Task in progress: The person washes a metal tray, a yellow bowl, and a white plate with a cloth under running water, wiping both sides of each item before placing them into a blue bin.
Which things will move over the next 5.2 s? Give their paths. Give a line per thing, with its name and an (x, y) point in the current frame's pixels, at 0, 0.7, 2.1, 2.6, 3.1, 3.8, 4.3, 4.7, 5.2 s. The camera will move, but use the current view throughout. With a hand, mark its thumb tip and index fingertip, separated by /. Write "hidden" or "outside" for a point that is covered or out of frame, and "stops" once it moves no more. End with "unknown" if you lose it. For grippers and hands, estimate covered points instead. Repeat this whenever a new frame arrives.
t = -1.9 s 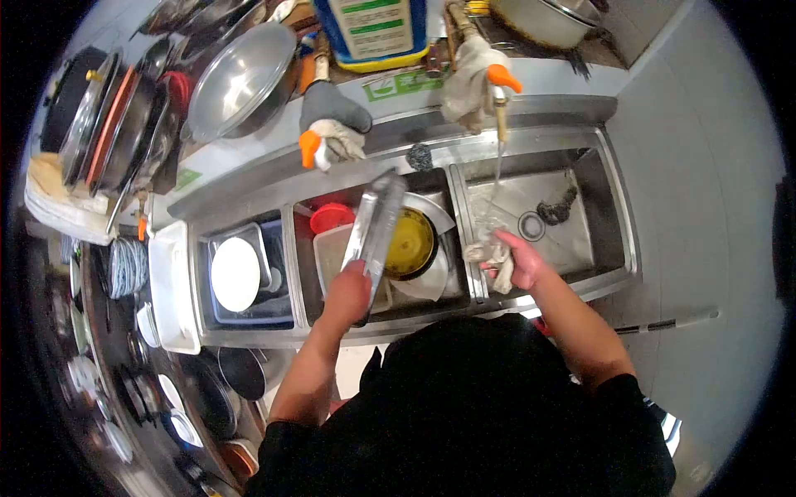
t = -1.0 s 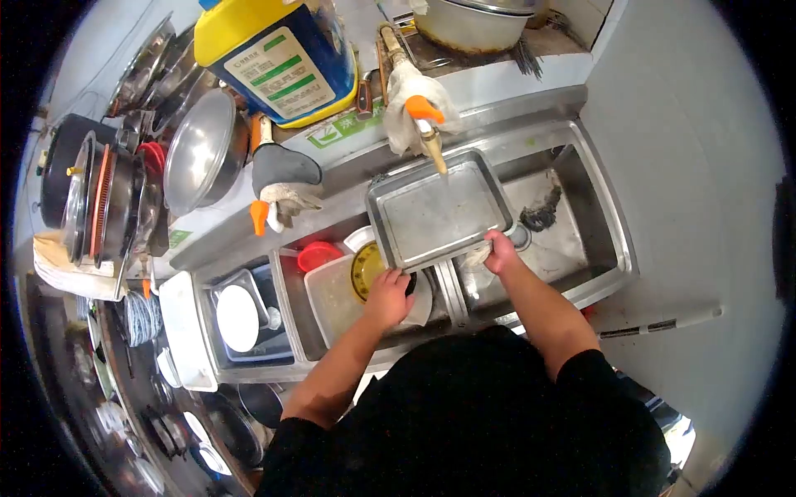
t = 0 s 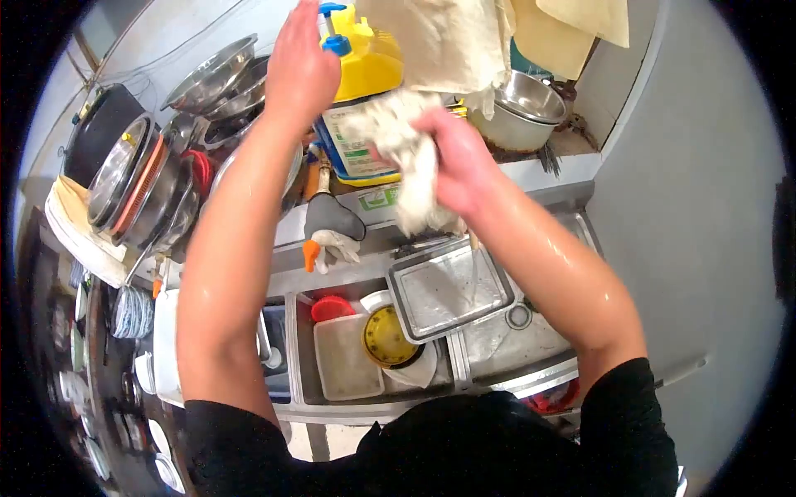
rectangular metal tray: (449, 287) (449, 287) (493, 329) (501, 336) (484, 316) (463, 291) (459, 288) (458, 288) (489, 316)
white dishcloth: (404, 149) (382, 108) (540, 320) (537, 311) (460, 306) (492, 291) (487, 299) (480, 305) (498, 276)
left hand: (326, 41)/outside (321, 50)/(338, 18) (474, 337)/(473, 339) (463, 353)/(463, 345) (438, 354)/(437, 325) (422, 336)/(418, 308) (416, 330)/(414, 302) (418, 328)/(415, 302) (442, 349)/(445, 326)
right hand: (415, 118)/(393, 108) (392, 87)/(366, 81) (558, 301)/(545, 297) (545, 285)/(536, 289) (455, 328)/(452, 307) (484, 305)/(481, 292) (483, 317)/(481, 305) (482, 323)/(483, 326) (496, 283)/(496, 277)

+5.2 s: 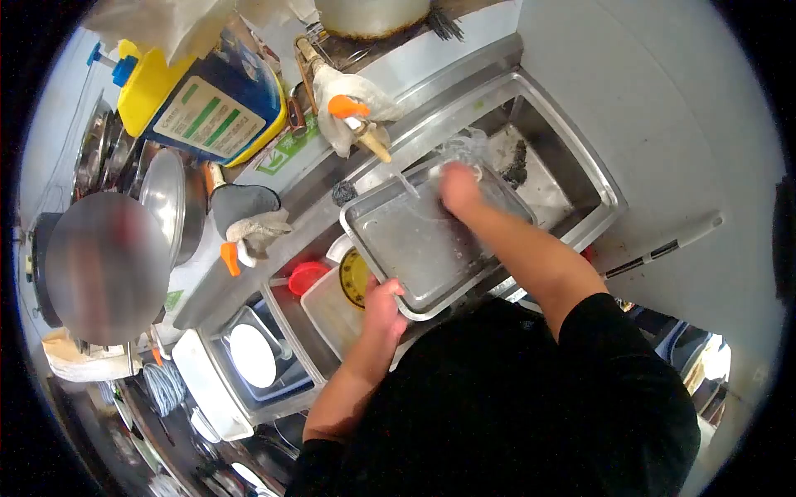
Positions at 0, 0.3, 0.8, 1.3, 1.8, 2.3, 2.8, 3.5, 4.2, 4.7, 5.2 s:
rectangular metal tray: (435, 234) (434, 226) (430, 227) (412, 211) (413, 213) (392, 203) (382, 201) (381, 221) (373, 235) (399, 239) (408, 251)
white dishcloth: (443, 174) (373, 205) (399, 192) (391, 268) (401, 197) (409, 195) (372, 261) (422, 250) (420, 296) (469, 266) (479, 241)
left hand: (400, 290)/(397, 261) (399, 279)/(395, 251) (399, 283)/(396, 256) (377, 273)/(374, 244) (382, 274)/(374, 240) (365, 265)/(357, 232) (351, 264)/(345, 240) (340, 275)/(341, 251) (400, 277)/(401, 267) (362, 285)/(372, 267) (379, 299)/(379, 283)
right hand: (443, 183)/(441, 176) (381, 227)/(377, 222) (399, 211)/(400, 210) (406, 286)/(404, 283) (403, 208)/(405, 206) (408, 210)/(412, 196) (387, 269)/(390, 265) (434, 258)/(421, 248) (438, 296)/(429, 288) (484, 258)/(477, 254) (486, 234)/(480, 226)

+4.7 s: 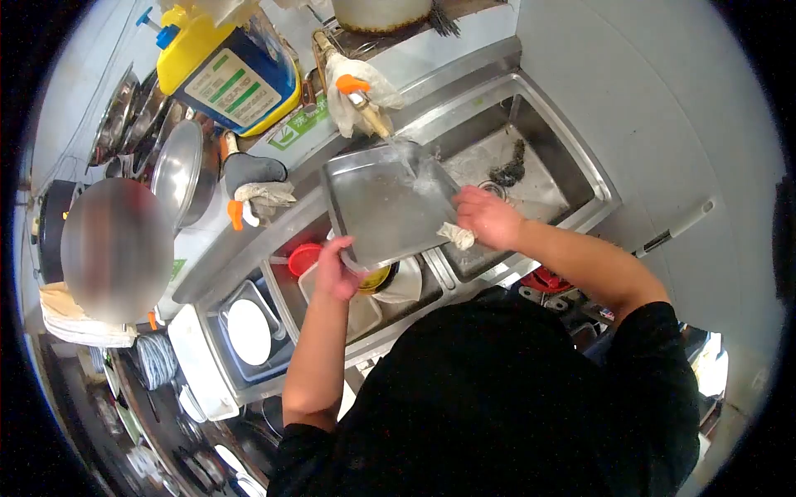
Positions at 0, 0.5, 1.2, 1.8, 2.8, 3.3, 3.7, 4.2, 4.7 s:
rectangular metal tray: (391, 203) (398, 213) (415, 199) (495, 163) (416, 196) (403, 197) (413, 204) (417, 202) (418, 180)
white dishcloth: (456, 235) (468, 216) (490, 216) (556, 158) (426, 150) (445, 151) (406, 159) (374, 156) (374, 199)
left hand: (353, 241)/(364, 228) (367, 254)/(369, 242) (395, 238)/(399, 220) (408, 208)/(422, 214) (356, 210)/(374, 208) (345, 215)/(366, 216) (359, 221)/(376, 226) (368, 214)/(385, 223) (356, 192)/(381, 191)
right hand: (470, 229)/(464, 223) (475, 209)/(469, 201) (497, 221)/(493, 213) (533, 159)/(539, 177) (422, 166)/(432, 136) (442, 159)/(442, 145) (405, 154)/(408, 151) (377, 159)/(384, 163) (385, 223)/(385, 215)

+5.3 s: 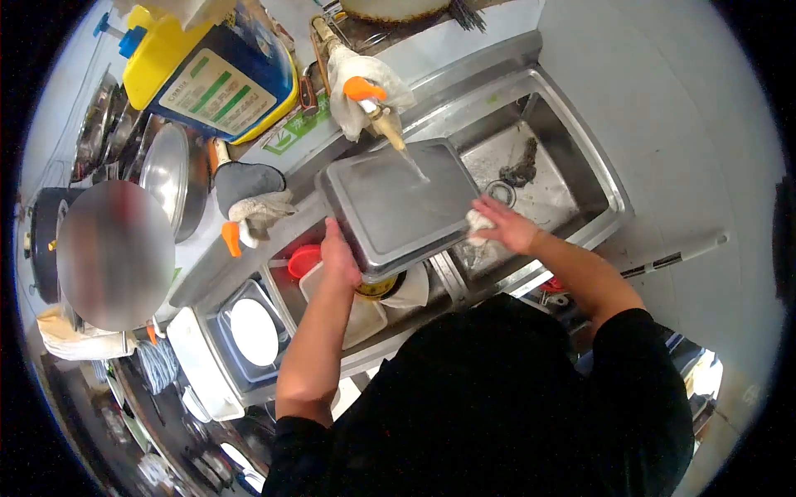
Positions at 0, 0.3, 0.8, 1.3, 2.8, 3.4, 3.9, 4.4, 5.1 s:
rectangular metal tray: (400, 206) (403, 216) (437, 220) (397, 210) (432, 197) (475, 190) (497, 175) (486, 175) (474, 226)
white dishcloth: (479, 226) (487, 187) (402, 189) (475, 206) (508, 190) (555, 148) (593, 159) (580, 167) (570, 216)
left hand: (331, 219)/(352, 218) (340, 237)/(363, 232) (368, 239)/(390, 235) (335, 236)/(357, 229) (362, 240)/(363, 229) (388, 236)/(397, 230) (425, 205)/(421, 204) (413, 209)/(417, 196) (400, 272)/(403, 267)
right hand: (496, 236)/(474, 230) (490, 189)/(494, 169) (391, 176)/(391, 170) (474, 176)/(480, 183) (520, 162)/(505, 160) (552, 172)/(536, 151) (585, 186)/(575, 152) (570, 185)/(562, 168) (558, 204)/(552, 203)

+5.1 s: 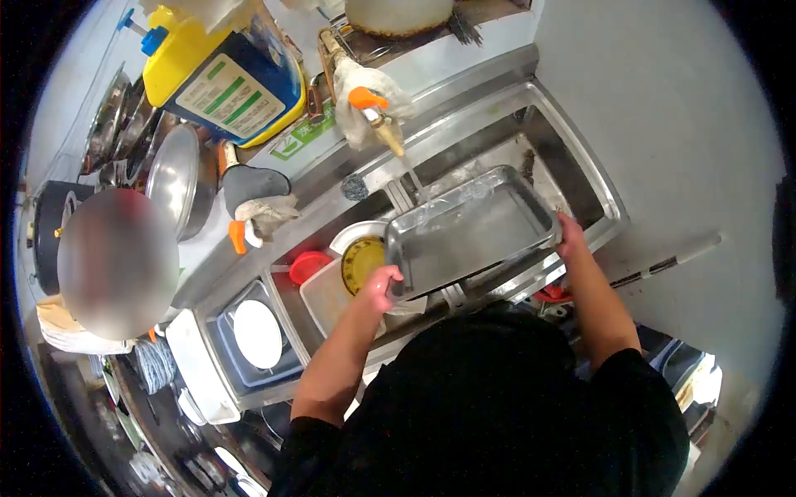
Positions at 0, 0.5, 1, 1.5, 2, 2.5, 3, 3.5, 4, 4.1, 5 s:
rectangular metal tray: (471, 232) (365, 226) (299, 317) (253, 362) (250, 338) stops
white dishcloth: (565, 223) (559, 251) (533, 243) (526, 250) (545, 261) (523, 248) (449, 221) (397, 211) (410, 211) (436, 204) (425, 212)
yellow patterned bowl: (364, 266) (364, 266) (364, 266) (364, 266) (364, 266) (297, 292) (218, 274) (412, 157) (442, 152) (437, 161) (444, 177)
left hand: (399, 276)/(402, 272) (338, 277)/(321, 252) (285, 378)/(277, 362) (268, 387)/(267, 386) (267, 333)/(274, 327) (368, 289)/(370, 295) (327, 268)/(319, 263) (390, 205)/(386, 197) (389, 207)/(381, 187) (381, 211)/(378, 191) (379, 205)/(387, 197)
right hand: (553, 212)/(548, 211) (563, 233)/(559, 236) (531, 221)/(530, 225) (526, 227)/(524, 235) (543, 245)/(540, 250) (522, 230)/(517, 235) (442, 215)/(441, 208) (404, 222)/(401, 188) (428, 229)/(405, 212) (449, 217)/(433, 209) (440, 231)/(422, 222)

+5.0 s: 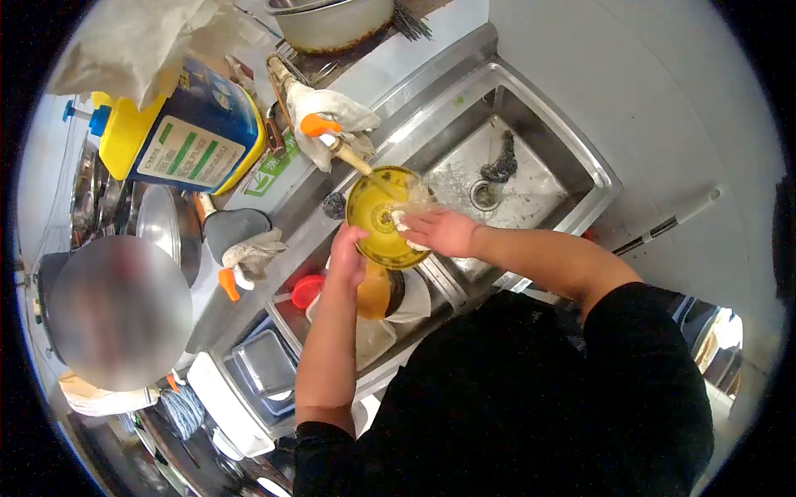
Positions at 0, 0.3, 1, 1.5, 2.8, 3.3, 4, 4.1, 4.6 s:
white dishcloth: (405, 224) (387, 239) (387, 237) (407, 225) (444, 181) (362, 182) (352, 197) (360, 210) (371, 208)
yellow patterned bowl: (392, 216) (391, 210) (394, 209) (390, 214) (399, 217) (381, 223) (376, 231) (370, 205) (378, 211)
left hand: (357, 226)/(365, 215) (367, 233)/(370, 216) (369, 232)/(362, 211) (364, 230)/(371, 212) (358, 219)/(374, 212) (379, 240)/(378, 214) (351, 208)/(367, 196) (336, 205)/(356, 190) (353, 224)/(365, 207)
right hand: (424, 240)/(405, 234) (415, 245)/(390, 236) (410, 249)/(389, 240) (423, 240)/(406, 234) (427, 191)/(422, 180) (368, 196)/(371, 192) (362, 210)/(361, 191) (371, 235)/(361, 211) (373, 217)/(378, 207)

